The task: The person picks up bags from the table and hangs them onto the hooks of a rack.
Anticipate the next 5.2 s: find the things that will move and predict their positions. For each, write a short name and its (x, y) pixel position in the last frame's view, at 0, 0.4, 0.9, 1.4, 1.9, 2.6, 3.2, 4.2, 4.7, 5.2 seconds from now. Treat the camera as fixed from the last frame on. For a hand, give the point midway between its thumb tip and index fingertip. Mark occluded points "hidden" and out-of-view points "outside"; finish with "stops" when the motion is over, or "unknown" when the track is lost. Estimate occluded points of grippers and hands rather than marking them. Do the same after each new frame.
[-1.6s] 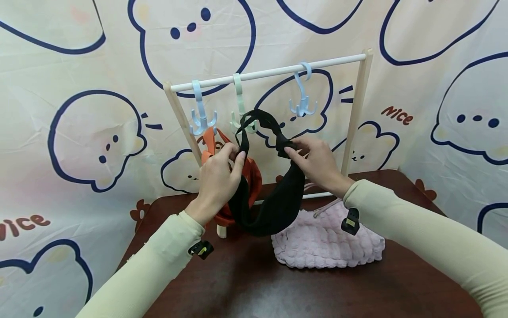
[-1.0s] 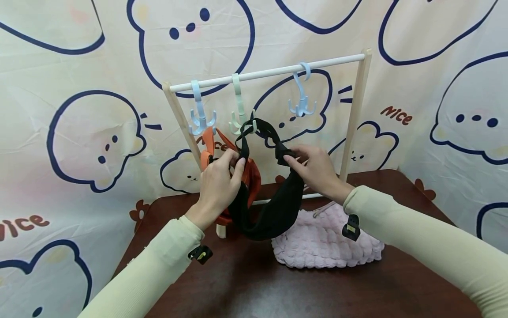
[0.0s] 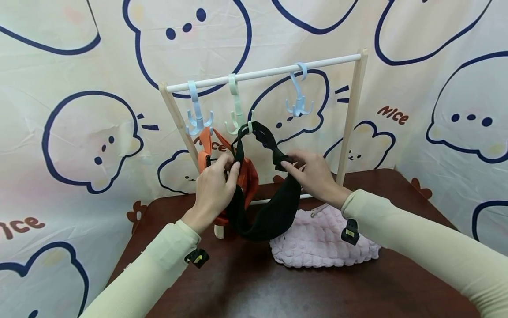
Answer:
black crossbody bag: (266, 220) (265, 221) (264, 223) (262, 223) (258, 222) stops
left hand: (232, 165) (231, 169) (228, 171) (228, 173) (226, 175) (223, 174) (221, 172) (218, 167) (231, 173) (241, 181)
right hand: (278, 161) (276, 165) (275, 169) (275, 174) (268, 179) (265, 182) (268, 179) (289, 175) (295, 178) (300, 183)

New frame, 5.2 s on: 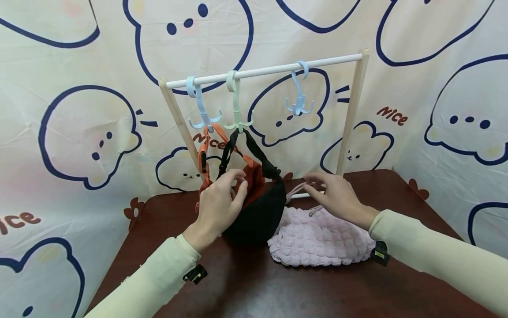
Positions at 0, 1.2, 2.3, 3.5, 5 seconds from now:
left hand: (240, 179) (253, 193) (267, 210) (284, 220) (293, 218)
right hand: (299, 183) (305, 193) (317, 199) (323, 206) (323, 210)

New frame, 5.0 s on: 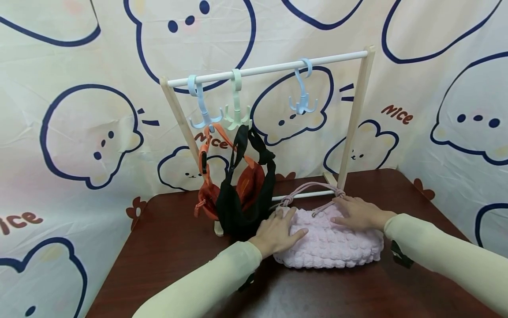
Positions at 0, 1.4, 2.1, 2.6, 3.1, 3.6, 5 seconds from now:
pink quilted handbag: (327, 238) (331, 272) (331, 277) stops
left hand: (295, 218) (282, 231) (280, 235) stops
right hand: (327, 210) (338, 221) (339, 229) stops

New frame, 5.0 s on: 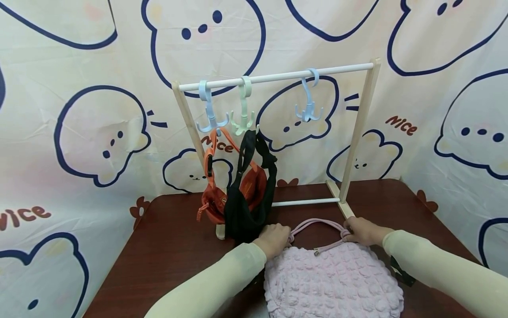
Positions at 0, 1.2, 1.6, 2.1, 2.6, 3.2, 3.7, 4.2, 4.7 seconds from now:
right hand: (339, 239) (338, 238) (338, 238) (338, 239) (339, 239) (338, 239) (336, 236) (338, 232) (339, 228)

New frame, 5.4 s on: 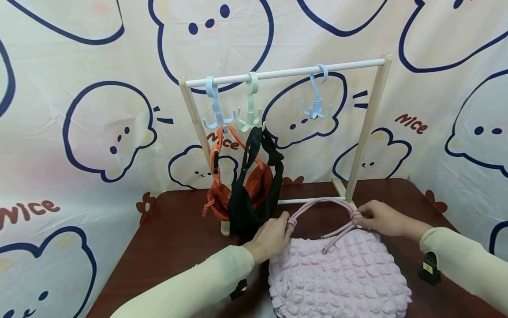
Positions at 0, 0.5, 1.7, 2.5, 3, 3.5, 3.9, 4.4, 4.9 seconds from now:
pink quilted handbag: (339, 276) (340, 273) (341, 266) (339, 255) (336, 248) (334, 242) (331, 235) (329, 223) (329, 217)
left hand: (287, 227) (288, 223) (289, 213) (290, 205) (289, 200) (289, 195) (288, 191) (286, 188) (287, 184)
right hand: (347, 222) (349, 218) (354, 209) (355, 200) (356, 197) (356, 192) (355, 187) (354, 181) (356, 176)

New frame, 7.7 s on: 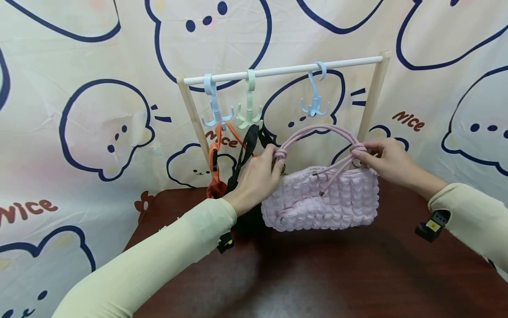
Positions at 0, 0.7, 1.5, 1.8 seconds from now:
pink quilted handbag: (321, 200) (319, 195) (319, 191) (319, 189)
left hand: (278, 157) (276, 151) (276, 143) (274, 141)
right hand: (348, 155) (346, 148) (344, 140) (342, 138)

